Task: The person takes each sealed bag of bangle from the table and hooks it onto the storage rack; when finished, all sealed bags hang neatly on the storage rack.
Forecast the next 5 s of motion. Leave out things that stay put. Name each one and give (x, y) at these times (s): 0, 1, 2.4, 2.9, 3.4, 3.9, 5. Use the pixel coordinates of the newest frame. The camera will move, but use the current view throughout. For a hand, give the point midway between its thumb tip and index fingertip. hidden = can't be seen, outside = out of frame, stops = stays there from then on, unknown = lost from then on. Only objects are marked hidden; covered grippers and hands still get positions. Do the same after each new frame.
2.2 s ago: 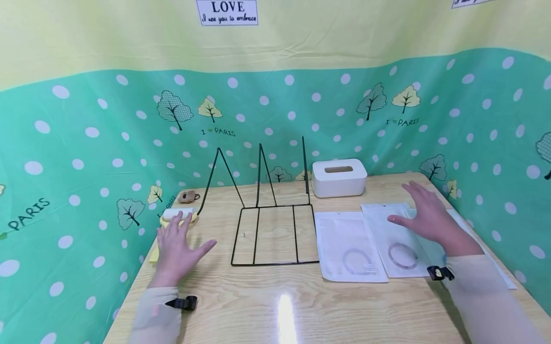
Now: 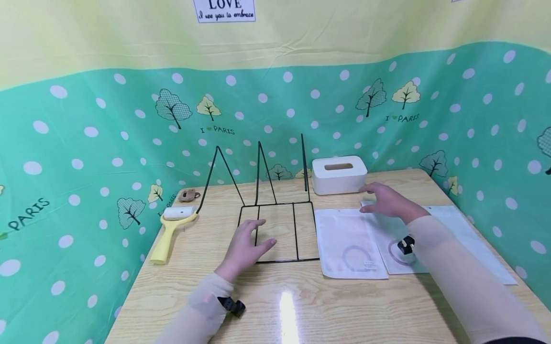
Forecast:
frosted sealed bag with pale lavender bangle: (350, 243) (350, 243) (350, 241) (345, 233) (346, 229) (350, 231) (336, 225)
left hand: (266, 232) (301, 241) (314, 248) (313, 247) (313, 242) (321, 242) (302, 226)
right hand: (359, 200) (348, 213) (347, 214) (347, 203) (356, 195) (365, 199) (368, 203)

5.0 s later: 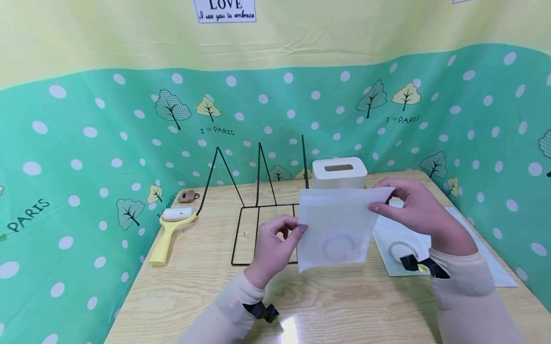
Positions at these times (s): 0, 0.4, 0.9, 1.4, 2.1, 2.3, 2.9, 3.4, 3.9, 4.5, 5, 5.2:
frosted sealed bag with pale lavender bangle: (337, 227) (329, 221) (306, 222) (282, 231) (255, 240) (249, 240) (233, 240) (221, 240) (218, 239) (211, 241) (213, 235) (215, 231)
left hand: (302, 228) (291, 223) (267, 225) (242, 229) (214, 235) (208, 237) (192, 237) (181, 237) (177, 237) (172, 236) (174, 232) (175, 229)
right hand: (369, 205) (372, 207) (350, 211) (324, 221) (292, 234) (285, 232) (265, 226) (252, 227) (244, 227) (237, 226) (238, 218) (238, 214)

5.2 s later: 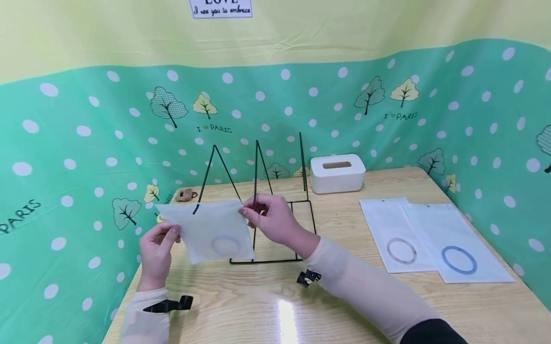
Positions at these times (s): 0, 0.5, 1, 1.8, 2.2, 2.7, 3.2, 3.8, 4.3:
frosted sealed bag with pale lavender bangle: (213, 230) (215, 218) (215, 207) (218, 194) stops
left hand: (172, 228) (177, 215) (177, 203) (182, 191) (183, 192) (184, 191) (183, 194) (175, 202) (181, 216)
right hand: (236, 213) (238, 199) (239, 188) (240, 177) (241, 178) (240, 178) (241, 181) (251, 186) (270, 197)

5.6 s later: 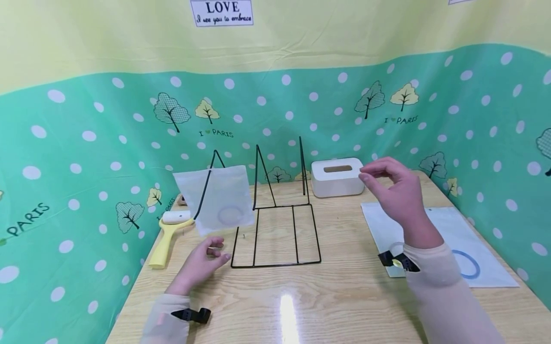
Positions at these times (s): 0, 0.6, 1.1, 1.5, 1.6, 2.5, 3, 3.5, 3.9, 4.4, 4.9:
left hand: (223, 249) (228, 255) (230, 257) stops
right hand: (362, 174) (379, 167) (392, 163) (391, 163) (390, 164) (391, 168) (390, 176) (387, 183) (388, 192) (391, 199) (393, 203)

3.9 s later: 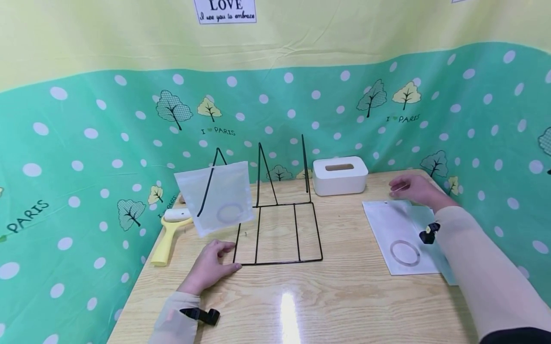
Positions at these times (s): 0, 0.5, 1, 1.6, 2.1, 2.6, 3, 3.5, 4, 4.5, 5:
frosted sealed bag with pinkish-brown bangle: (399, 236) (399, 236) (398, 238) (395, 235) (383, 226) (382, 222) (385, 220) (387, 217) (383, 208) (384, 202) (386, 201)
right hand: (390, 190) (393, 197) (395, 202) (389, 200) (382, 190) (385, 183) (391, 181) (399, 176) (402, 176) (406, 173) (413, 170)

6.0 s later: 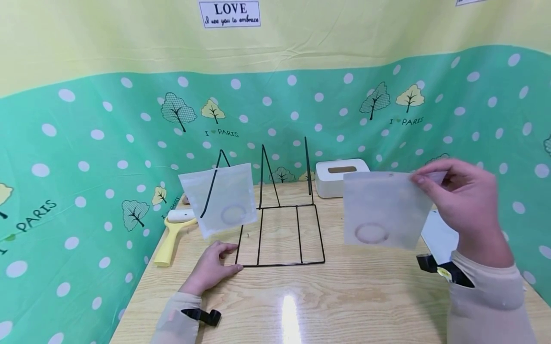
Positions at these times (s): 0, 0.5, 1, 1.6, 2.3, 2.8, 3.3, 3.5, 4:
frosted sealed bag with pinkish-brown bangle: (387, 209) (376, 214) (366, 217) (351, 221) (335, 223) (324, 225) (315, 227) (310, 229) (300, 231)
right hand: (419, 176) (410, 182) (400, 184) (382, 187) (363, 190) (350, 193) (337, 195) (332, 197) (321, 201)

